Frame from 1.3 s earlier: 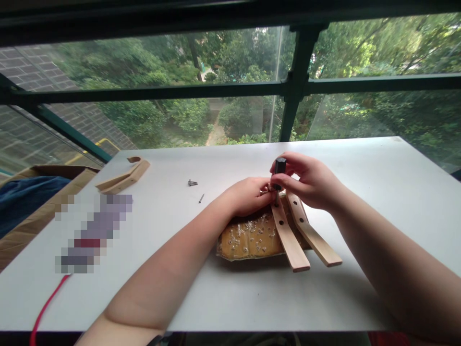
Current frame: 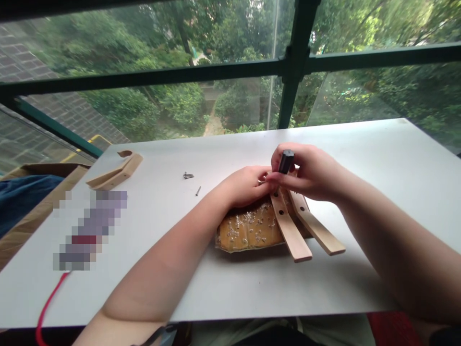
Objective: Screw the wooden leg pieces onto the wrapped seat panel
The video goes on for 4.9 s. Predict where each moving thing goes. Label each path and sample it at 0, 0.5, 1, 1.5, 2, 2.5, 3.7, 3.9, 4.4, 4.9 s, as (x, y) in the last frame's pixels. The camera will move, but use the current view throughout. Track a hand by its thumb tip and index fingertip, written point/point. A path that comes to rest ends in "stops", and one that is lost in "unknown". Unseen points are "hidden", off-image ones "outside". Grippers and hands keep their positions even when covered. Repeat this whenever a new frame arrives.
black-handled screwdriver: (285, 166) (287, 166) (288, 173) (289, 172) (294, 171) (291, 172) (294, 169) (296, 166) stops
right hand: (270, 181)/(281, 175) (281, 179)/(284, 173) (275, 181)/(281, 179) (290, 182)/(280, 179) (282, 176)/(306, 174) (289, 180)/(279, 181) (281, 173)/(284, 176) (281, 167)/(284, 172) (281, 162)/(284, 168) (280, 161)/(284, 168)

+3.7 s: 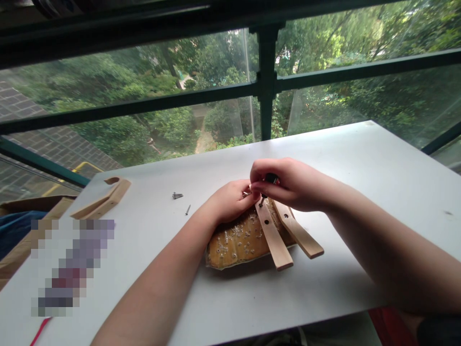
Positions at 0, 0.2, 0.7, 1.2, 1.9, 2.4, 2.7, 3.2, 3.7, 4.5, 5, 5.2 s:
left hand: (262, 194)/(259, 197) (262, 194)/(260, 199) (263, 193)/(262, 198) (262, 192)/(264, 191) (262, 193)/(263, 194) (262, 193)/(262, 196) (262, 193)/(263, 194) (260, 194)/(264, 193) (261, 194)/(264, 188) (262, 193)/(264, 191) (264, 193)/(265, 188) (263, 194)/(262, 192)
right hand: (256, 188)/(260, 190) (255, 182)/(259, 186) (255, 177)/(259, 182) (254, 177)/(260, 182) (254, 178)/(259, 183) (254, 178)/(259, 183) (253, 178)/(259, 183) (253, 178)/(259, 184) (253, 178)/(259, 185) (252, 179)/(258, 184) (255, 181)/(258, 183) (265, 185)/(252, 186)

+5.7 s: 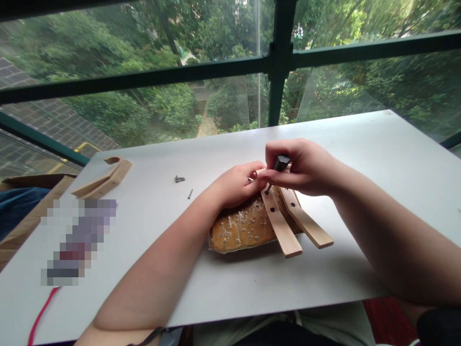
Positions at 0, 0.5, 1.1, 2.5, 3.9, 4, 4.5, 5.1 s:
black-handled screwdriver: (279, 167) (282, 164) (281, 163) (266, 171) (277, 171) (280, 172) (304, 149) (298, 155)
left hand: (268, 180)/(269, 179) (267, 180)/(268, 182) (266, 179)/(266, 183) (257, 181)/(255, 181) stops
right hand: (262, 179)/(280, 175) (262, 168)/(279, 170) (262, 169)/(270, 174) (274, 174)/(253, 162) (283, 176)/(278, 173) (280, 181)/(284, 175) (306, 156)/(306, 150) (300, 158)/(300, 155)

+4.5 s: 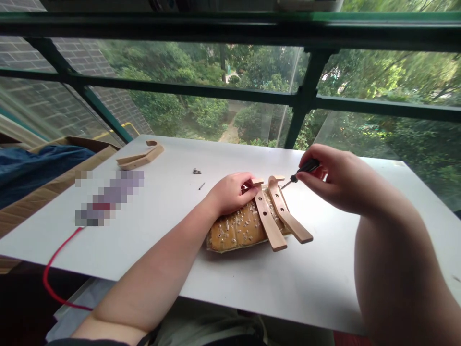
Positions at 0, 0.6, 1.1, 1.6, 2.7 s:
black-handled screwdriver: (301, 172) (296, 176) (292, 178) (293, 177) (275, 181)
right hand: (301, 178)/(303, 173) (297, 179)/(298, 176) (294, 180)/(292, 178) (296, 180)/(293, 177) (276, 186)/(275, 180)

